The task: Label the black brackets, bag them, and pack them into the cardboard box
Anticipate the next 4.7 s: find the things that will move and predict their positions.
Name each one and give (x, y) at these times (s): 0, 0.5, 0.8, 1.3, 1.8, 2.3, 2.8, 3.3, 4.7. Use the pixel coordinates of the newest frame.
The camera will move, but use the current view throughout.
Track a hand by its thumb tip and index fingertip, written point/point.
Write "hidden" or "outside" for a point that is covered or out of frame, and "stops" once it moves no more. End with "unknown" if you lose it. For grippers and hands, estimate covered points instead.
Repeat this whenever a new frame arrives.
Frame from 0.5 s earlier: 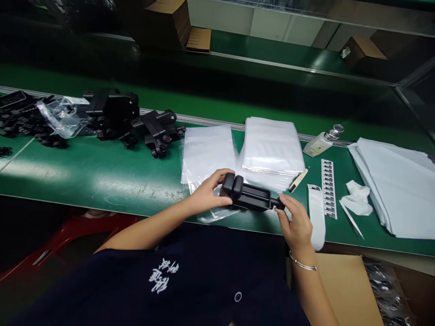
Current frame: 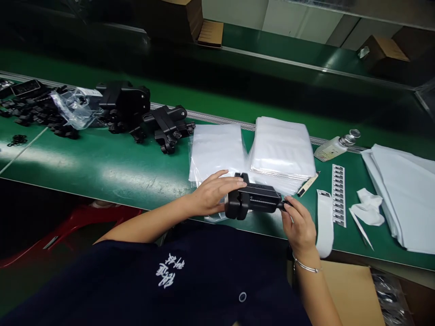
black plastic bracket: (253, 197) (246, 201) (241, 198) (243, 191) (253, 189) (251, 189) (253, 188) (250, 183) (273, 207)
left hand: (235, 206)/(243, 188) (236, 214)/(234, 188) (234, 194)/(232, 179) (233, 182)/(231, 172) (241, 186)/(237, 170) (239, 177)/(238, 172) (243, 179)/(240, 171) (241, 168)/(239, 169) (271, 205)/(274, 168)
right hand: (282, 210)/(282, 205) (276, 195)/(266, 198) (277, 210)/(267, 203) (280, 202)/(274, 193) (275, 193)/(270, 199) (275, 194)/(273, 191) (279, 190)/(272, 190) (277, 197)/(280, 183) (285, 200)/(268, 197)

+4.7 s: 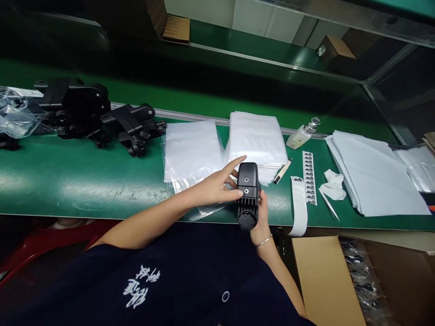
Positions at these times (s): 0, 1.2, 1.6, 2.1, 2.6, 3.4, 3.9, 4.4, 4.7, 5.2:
black plastic bracket: (248, 195) (231, 192) (217, 192) (213, 180) (223, 179) (216, 178) (216, 178) (212, 177) (216, 180) (214, 181)
white label backing strip: (299, 206) (299, 206) (299, 206) (298, 203) (287, 206) (254, 209) (249, 205) (289, 188) stops
small black label sticker: (297, 179) (297, 179) (297, 179) (297, 179) (292, 178) (263, 199) (285, 199) (256, 185) (242, 178) (221, 184)
left hand: (243, 193)/(246, 158) (207, 182)/(221, 189) (213, 171)/(225, 177) (210, 162)/(210, 159) (225, 171)/(225, 166) (270, 199)/(259, 200) (258, 199)/(260, 189) (207, 165)/(215, 158) (206, 176)/(213, 166) (211, 179)/(217, 170)
right hand: (260, 188)/(245, 187) (254, 185)/(248, 189) (216, 204)/(230, 193) (299, 187)/(299, 185) (296, 193)/(293, 195) (266, 200)/(266, 203) (281, 203)/(281, 197) (301, 175)/(315, 168) (250, 177)/(249, 182) (224, 179)/(226, 186)

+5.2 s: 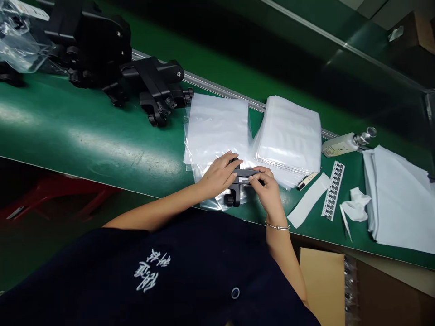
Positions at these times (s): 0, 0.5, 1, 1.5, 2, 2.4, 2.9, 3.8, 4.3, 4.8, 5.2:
black plastic bracket: (241, 177) (240, 176) (241, 176) (246, 179) (243, 182) (260, 187) (320, 211) (324, 229) (325, 228) (328, 225) (327, 230)
small black label sticker: (245, 180) (245, 180) (245, 180) (243, 181) (244, 182) (254, 190) (312, 197) (313, 212) hidden hidden hidden
clear plastic bag: (219, 172) (219, 172) (219, 172) (219, 172) (219, 172) (219, 174) (223, 172) (217, 177) (226, 176) (227, 165) (227, 170)
left hand: (236, 173)/(243, 163) (236, 173)/(242, 163) (235, 187)/(242, 182) (236, 192)/(245, 186) (232, 167)/(238, 155) (224, 164)/(227, 157) (257, 215)/(266, 194) (247, 230)/(260, 211) (262, 229)/(273, 213) (264, 219)/(272, 206) (260, 215)/(268, 203)
right hand: (250, 177)/(251, 184) (249, 177)/(251, 184) (249, 177)/(250, 184) (257, 185)/(258, 170) (253, 190)/(252, 172) (269, 203)/(266, 200) (325, 222)/(332, 206) (328, 239)/(346, 234) (341, 233)/(340, 224) (343, 234)/(336, 225) (342, 233)/(335, 225)

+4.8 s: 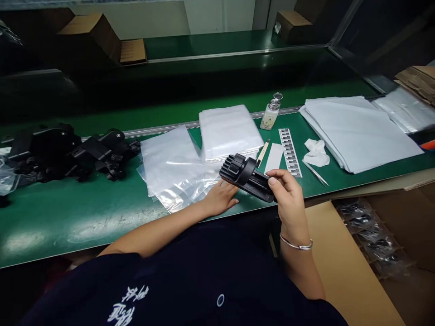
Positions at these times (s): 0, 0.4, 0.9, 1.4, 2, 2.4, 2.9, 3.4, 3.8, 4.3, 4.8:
black plastic bracket: (247, 178) (246, 181) (250, 185) (226, 180) (203, 174) (258, 189) (237, 200) (224, 188) (227, 184) (213, 197) (213, 207)
small black label sticker: hidden hidden hidden hidden hidden (263, 186) (241, 195) (224, 191) hidden hidden hidden
clear plastic bag: (190, 180) (192, 184) (192, 179) (201, 172) (201, 175) (202, 168) (206, 179) (204, 183) (200, 180) (201, 205) (222, 210)
left hand: (239, 207)/(243, 193) (234, 206)/(239, 192) (222, 198)/(222, 186) (197, 186)/(204, 181) (207, 185)/(215, 169) (216, 188)/(217, 191) (219, 189)/(218, 196) (213, 188)/(221, 180) (216, 189)/(226, 179) (223, 164)/(235, 160) (209, 196)/(227, 180)
right hand: (269, 179)/(267, 175) (267, 179)/(264, 176) (271, 189)/(273, 176) unknown

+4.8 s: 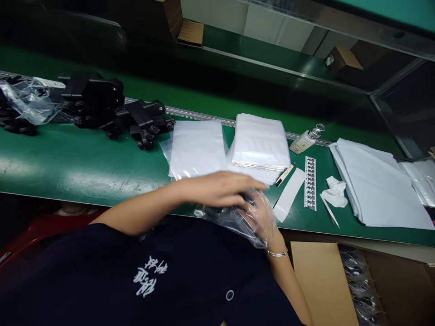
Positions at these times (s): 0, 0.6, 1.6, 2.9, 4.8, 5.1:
black plastic bracket: (231, 208) (209, 184) (279, 238) outside hidden hidden
white label backing strip: (289, 195) (289, 195) (289, 195) (289, 195) (287, 199) (275, 210)
clear plastic bag: (235, 213) (231, 191) (280, 245) outside hidden hidden
left hand: (245, 201)/(266, 193) (209, 182)/(217, 163) (260, 228)/(294, 209) (246, 213)/(257, 209) (261, 228)/(278, 221) (252, 222)/(259, 225)
right hand: (239, 207)/(231, 199) (300, 202)/(293, 212) (282, 244)/(279, 234) outside unknown

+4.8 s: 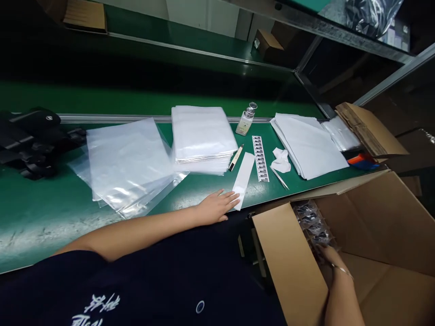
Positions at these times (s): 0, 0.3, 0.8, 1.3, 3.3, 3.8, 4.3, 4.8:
white label backing strip: (243, 180) (230, 195) (189, 196) (150, 190) hidden hidden hidden hidden
large open cardboard box: (343, 244) (343, 244) (343, 244) (343, 244) (343, 244) (343, 244) (343, 244) (331, 253)
left hand: (225, 216)/(238, 203) (208, 214)/(219, 215) (144, 210)/(159, 211) (89, 208)/(99, 196) unknown

